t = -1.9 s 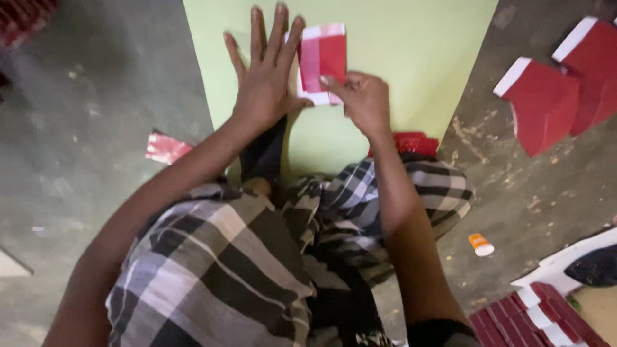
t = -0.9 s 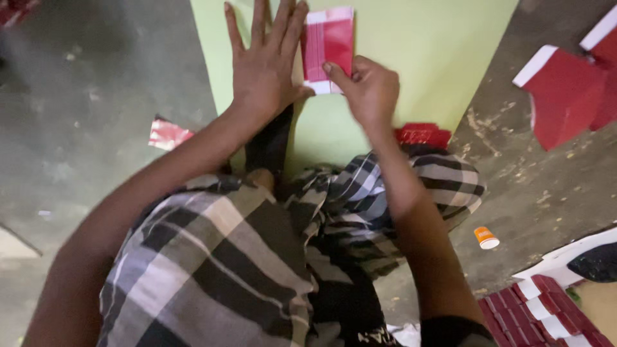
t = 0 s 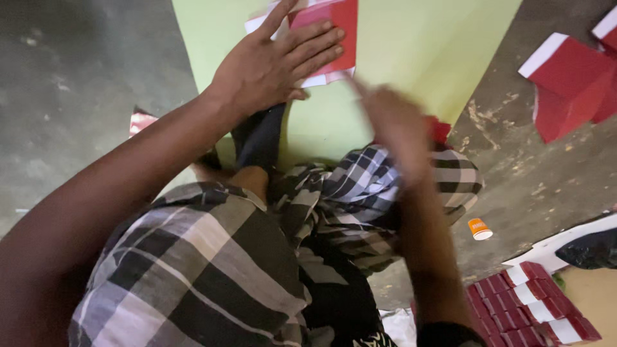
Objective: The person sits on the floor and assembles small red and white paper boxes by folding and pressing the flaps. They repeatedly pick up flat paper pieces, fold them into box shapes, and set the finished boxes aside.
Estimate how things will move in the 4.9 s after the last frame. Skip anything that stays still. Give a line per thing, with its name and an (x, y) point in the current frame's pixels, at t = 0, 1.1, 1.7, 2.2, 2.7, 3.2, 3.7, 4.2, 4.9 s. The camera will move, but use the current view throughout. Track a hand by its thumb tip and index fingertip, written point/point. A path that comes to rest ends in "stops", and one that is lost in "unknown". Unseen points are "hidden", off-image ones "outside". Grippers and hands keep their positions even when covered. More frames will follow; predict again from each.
dark rectangular pressing block: hidden hidden hidden hidden outside (367, 3) (365, 30) (366, 32) (340, 35)
left hand: (303, 97)/(345, 48) (305, 113)/(346, 59) (325, 107)/(348, 55) (330, 107)/(347, 61) (312, 90)/(329, 58) (308, 90)/(329, 60) (310, 95)/(321, 68) (302, 97)/(313, 70) (300, 95)/(298, 82)
right hand: (359, 115)/(351, 84) (545, 24)/(524, 1) outside unknown

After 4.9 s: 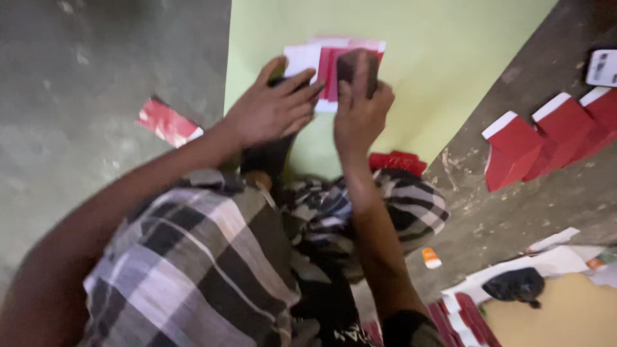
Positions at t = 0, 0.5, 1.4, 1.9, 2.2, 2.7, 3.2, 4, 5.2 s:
stack of red and white box blanks with wide flaps: (333, 73) (339, 75) (362, 64) (330, 109) (331, 109) (300, 94) (238, 68) (83, 12) (83, 12)
dark rectangular pressing block: (357, 75) (464, 104) outside stops
left hand: (309, 115)/(309, 104) (300, 48)/(310, 48) (367, 80)/(371, 42) (335, 76)/(344, 68) (320, 78)/(335, 65) (294, 69)/(304, 48) (228, 48)/(231, 22) outside unknown
right hand: (349, 85)/(373, 58) (412, 94)/(447, 71) (369, 94)/(382, 81) (336, 91)/(345, 72) (354, 102)/(366, 79) (324, 92)/(332, 62) (257, 58)/(255, 27) (253, 72)/(250, 63) (330, 100)/(331, 83)

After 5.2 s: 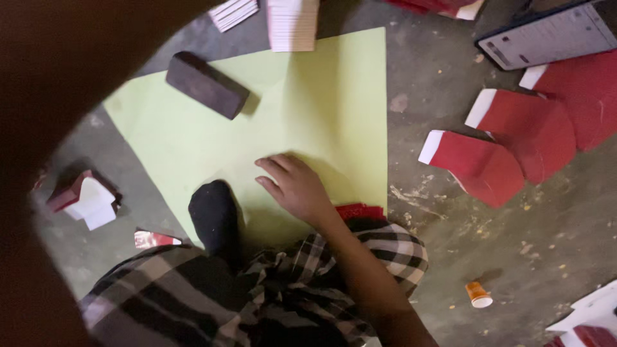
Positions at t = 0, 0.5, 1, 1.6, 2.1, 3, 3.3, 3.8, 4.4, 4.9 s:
stack of narrow red paper sleeves with white ends: (292, 23) (292, 23) (312, 72) (266, 136) (240, 130) (266, 139) (274, 145) (277, 163) (285, 161) (303, 139)
right hand: (258, 181)/(259, 164) (255, 178)/(258, 159) (253, 155)/(251, 140) (250, 179)/(248, 165) (227, 176)/(215, 146) (253, 171)/(260, 168) (265, 176)/(275, 177) (261, 187)/(263, 182) (250, 197)/(256, 191) (285, 172)/(296, 177)

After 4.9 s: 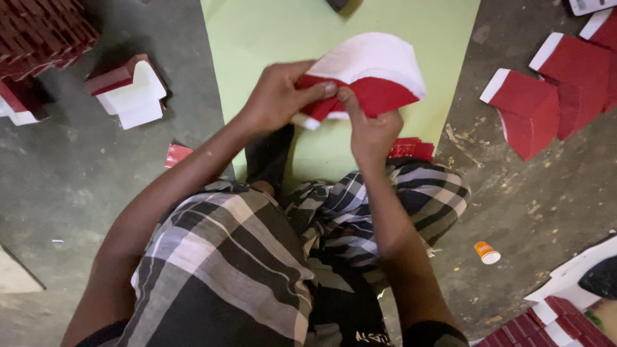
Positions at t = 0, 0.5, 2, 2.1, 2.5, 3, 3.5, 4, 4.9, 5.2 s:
dark rectangular pressing block: (337, 5) (337, 5) hidden hidden outside outside stops
stack of narrow red paper sleeves with white ends: (359, 81) (323, 93) (302, 99) (302, 98) (298, 94) (291, 90) (305, 97) (306, 97) (302, 93) (300, 91)
left hand: (328, 88)/(331, 75) (300, 88)/(300, 75) (306, 120)/(309, 90) (306, 120)/(309, 87) (305, 119)/(311, 87) (307, 115)/(310, 90) (302, 125)/(309, 88) (304, 130)/(308, 91) (304, 130)/(305, 85) (304, 128)/(306, 86)
right hand: (352, 100)/(357, 110) (359, 116)/(351, 107) unknown

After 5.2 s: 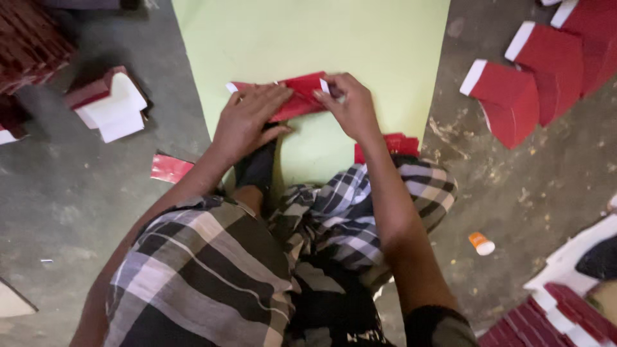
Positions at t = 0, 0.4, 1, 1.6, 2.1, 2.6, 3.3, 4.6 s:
left hand: (289, 133)/(288, 91) (285, 133)/(286, 92) (287, 134)/(286, 91) (286, 133)/(283, 88) (285, 130)/(280, 85) (286, 130)/(280, 86) (283, 130)/(276, 87) (280, 131)/(269, 89)
right hand: (320, 90)/(327, 77) (314, 87)/(320, 76) (317, 88)/(319, 79) (315, 83)/(321, 72) (308, 83)/(313, 74) (310, 79)/(314, 67) (302, 81)/(307, 65) (295, 83)/(300, 69)

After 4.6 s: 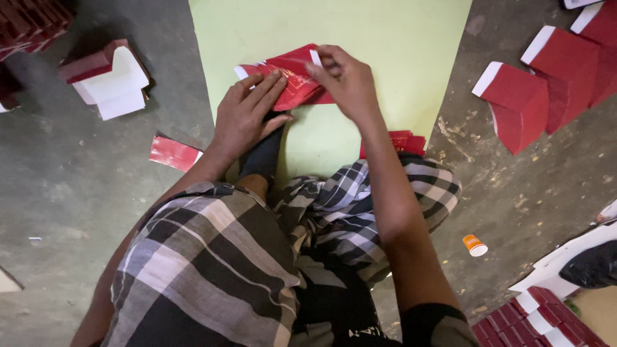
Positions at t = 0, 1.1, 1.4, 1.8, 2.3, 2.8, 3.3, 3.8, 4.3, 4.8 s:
left hand: (287, 120)/(281, 75) (287, 121)/(278, 77) (287, 119)/(277, 78) (284, 119)/(272, 78) (285, 118)/(270, 72) (286, 119)/(271, 73) (283, 119)/(266, 73) (285, 119)/(266, 69) stops
right hand: (307, 71)/(313, 56) (301, 72)/(307, 50) (306, 68)/(313, 54) (300, 72)/(307, 52) (299, 69)/(308, 57) (300, 67)/(306, 53) (299, 69)/(302, 51) (296, 65)/(303, 47) (297, 66)/(302, 52) (289, 68)/(296, 51)

